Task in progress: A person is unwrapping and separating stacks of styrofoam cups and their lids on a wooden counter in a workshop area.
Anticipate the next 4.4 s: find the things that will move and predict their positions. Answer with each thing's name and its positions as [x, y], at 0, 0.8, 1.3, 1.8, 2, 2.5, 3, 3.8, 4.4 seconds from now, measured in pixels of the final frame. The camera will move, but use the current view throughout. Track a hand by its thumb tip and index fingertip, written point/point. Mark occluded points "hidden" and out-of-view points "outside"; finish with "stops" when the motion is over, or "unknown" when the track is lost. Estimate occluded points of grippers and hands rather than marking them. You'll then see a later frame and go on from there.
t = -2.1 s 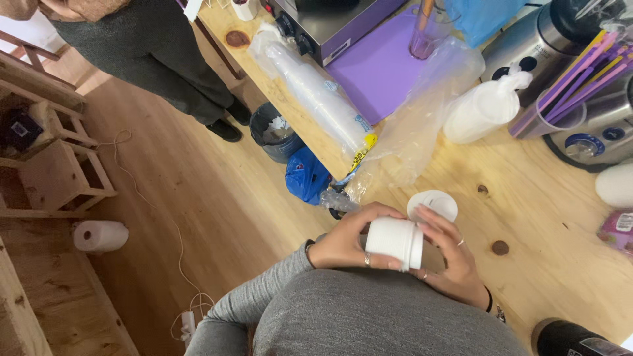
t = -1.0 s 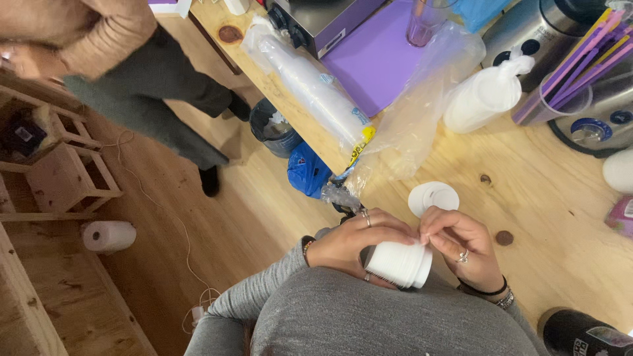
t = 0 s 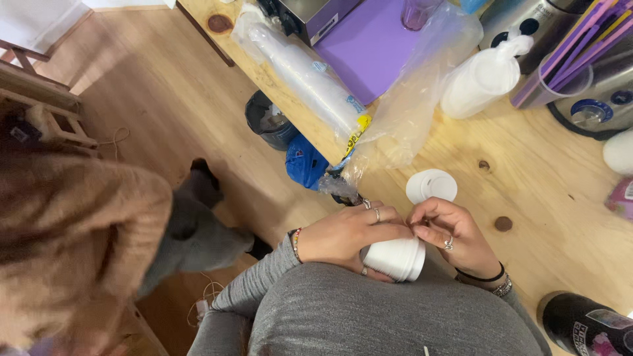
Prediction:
thick stack of white cup lids: [394, 258] [389, 239] [391, 233] [395, 242] [391, 245] [391, 244] [382, 234] stops
left hand: [392, 279]/[409, 237] [395, 249]/[403, 214] [398, 232]/[399, 211] [413, 230]/[408, 218] [409, 234]/[408, 217] [408, 235]/[409, 218] [391, 211]/[391, 212] [391, 221]/[391, 214] [390, 220]/[391, 213]
right hand: [417, 227]/[413, 220] [404, 213]/[407, 218] [401, 204]/[404, 212] [417, 211]/[413, 224] [409, 220]/[411, 226] [409, 220]/[413, 224] [395, 250]/[398, 206] [402, 260]/[406, 217] [401, 263]/[406, 219]

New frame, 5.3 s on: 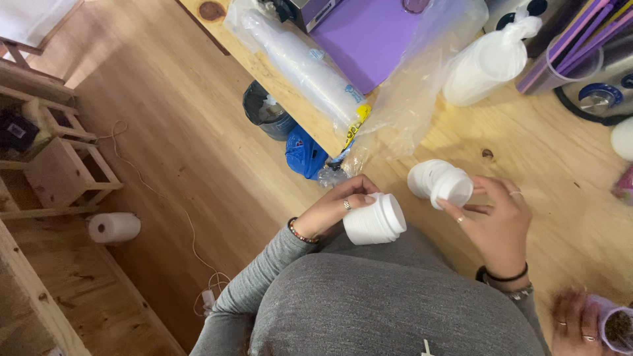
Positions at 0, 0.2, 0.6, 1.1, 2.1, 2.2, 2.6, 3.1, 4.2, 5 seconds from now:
thick stack of white cup lids: [374, 221] [372, 220] [372, 218] [373, 215] [387, 220] [386, 222] [384, 218] stops
white cup lid: [452, 189] [445, 179] [442, 179] [447, 178] [439, 175] [442, 177] [442, 177] [442, 177] hidden hidden
left hand: [371, 199]/[376, 198] [372, 198]/[378, 195] [372, 198]/[378, 194] [371, 195]/[378, 192] [392, 221]/[396, 197] [392, 234]/[397, 198] [379, 226]/[392, 191] [368, 210]/[391, 188] [366, 220]/[388, 192] [368, 216]/[389, 191]
right hand: [442, 203]/[467, 183] [429, 185]/[459, 169] [430, 192]/[453, 166] [435, 197]/[452, 167] [435, 191]/[445, 161] [447, 178]/[469, 148] [401, 256]/[407, 192] [388, 250]/[393, 197] [428, 191]/[455, 163] [426, 193]/[449, 164]

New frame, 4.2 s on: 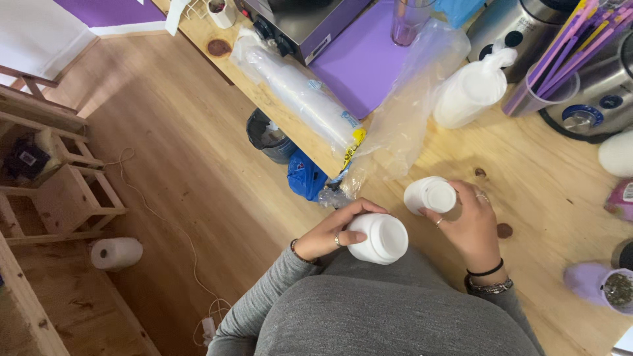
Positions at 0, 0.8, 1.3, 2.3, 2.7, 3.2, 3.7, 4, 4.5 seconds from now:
left hand: [364, 237]/[385, 210] [366, 233]/[386, 209] [381, 264]/[393, 211] [391, 262]/[387, 221] [390, 265]/[386, 221] [390, 238]/[387, 208] stops
right hand: [425, 209]/[448, 182] [422, 211]/[443, 183] [425, 210]/[446, 180] [403, 264]/[403, 224] [401, 265]/[403, 226] [399, 250]/[403, 208] [397, 243]/[396, 210] [397, 245]/[396, 213] [400, 245]/[397, 215]

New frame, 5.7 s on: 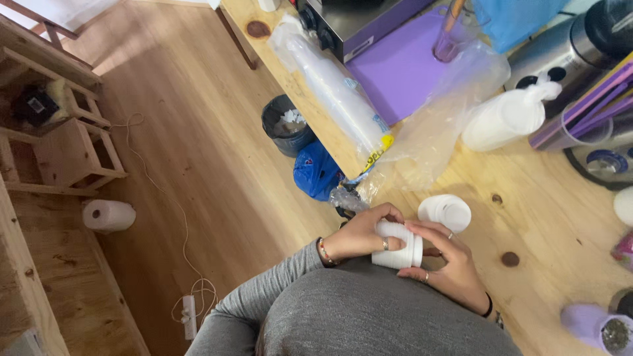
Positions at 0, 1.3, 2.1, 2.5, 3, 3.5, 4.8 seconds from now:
left hand: [400, 245]/[402, 225] [399, 239]/[405, 221] [408, 253]/[413, 224] [411, 250]/[414, 227] [407, 241]/[413, 224] [411, 244]/[416, 224] [404, 247]/[406, 230]
right hand: [400, 273]/[406, 229] [435, 223]/[463, 200] [438, 231]/[460, 200] [406, 279]/[415, 228] [405, 275]/[417, 230] [405, 278]/[420, 230] [409, 277]/[415, 237]

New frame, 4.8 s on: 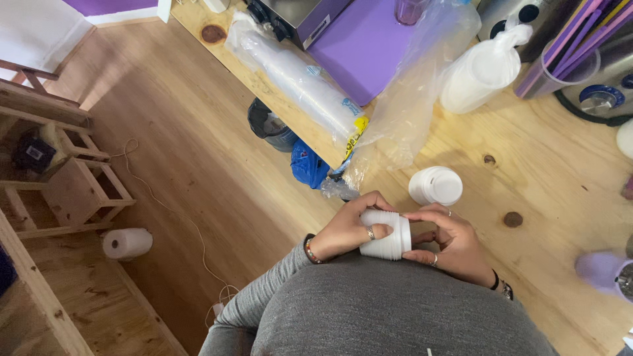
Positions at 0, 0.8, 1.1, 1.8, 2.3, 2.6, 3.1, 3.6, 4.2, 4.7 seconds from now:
thick stack of white cup lids: [385, 235] [389, 234] [389, 233] [381, 232] [374, 227] [373, 227] [376, 230] [378, 230] [379, 222] [383, 203]
white cup lid: hidden hidden hidden [416, 234] [459, 201] [449, 188] [441, 186] [442, 187] [444, 186] hidden
left hand: [392, 230]/[393, 212] [396, 233]/[395, 210] [399, 231]/[397, 210] [390, 223]/[390, 206] [368, 217]/[382, 201] [369, 221]/[381, 204] [373, 224]/[383, 205] [376, 222]/[385, 205] [385, 241]/[384, 195] [391, 205]/[377, 179]
right hand: [405, 258]/[404, 217] [397, 259]/[399, 206] [400, 245]/[403, 222] [398, 247]/[414, 222] [437, 221]/[466, 181] [434, 207]/[459, 167] [419, 194]/[458, 171] [419, 192]/[460, 175] [431, 193]/[462, 174] [420, 207]/[452, 164]

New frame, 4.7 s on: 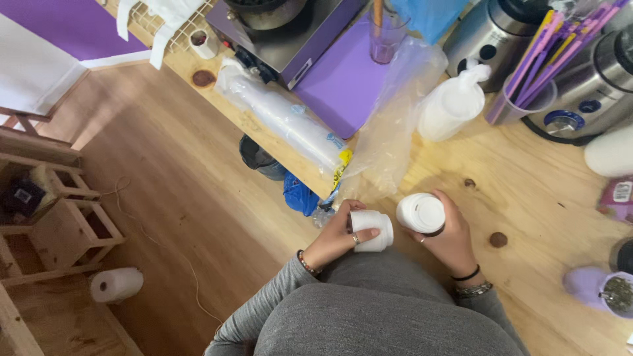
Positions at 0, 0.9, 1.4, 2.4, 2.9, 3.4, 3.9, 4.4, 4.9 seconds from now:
thick stack of white cup lids: [371, 230] [379, 223] [370, 222] [385, 236] [367, 231] [362, 230] [365, 233] [368, 229] [379, 237]
small stack of white cup lids: [420, 213] [473, 200] [423, 200] [408, 205] stops
white cup lid: hidden hidden hidden hidden [423, 223] [430, 205] [423, 207] stops
left hand: [378, 232]/[364, 207] [385, 231]/[374, 203] [370, 234]/[367, 192] [394, 260]/[384, 213] [378, 244]/[369, 207] [369, 231]/[358, 204] [374, 235]/[363, 208] [378, 234]/[369, 206] [388, 245]/[388, 213]
right hand: [408, 231]/[434, 188] [438, 208]/[511, 187] [406, 217]/[442, 179] [397, 272]/[404, 218] [405, 253]/[430, 202] [408, 216]/[447, 187] [405, 228]/[431, 188] [409, 220]/[429, 189] [407, 220]/[425, 188]

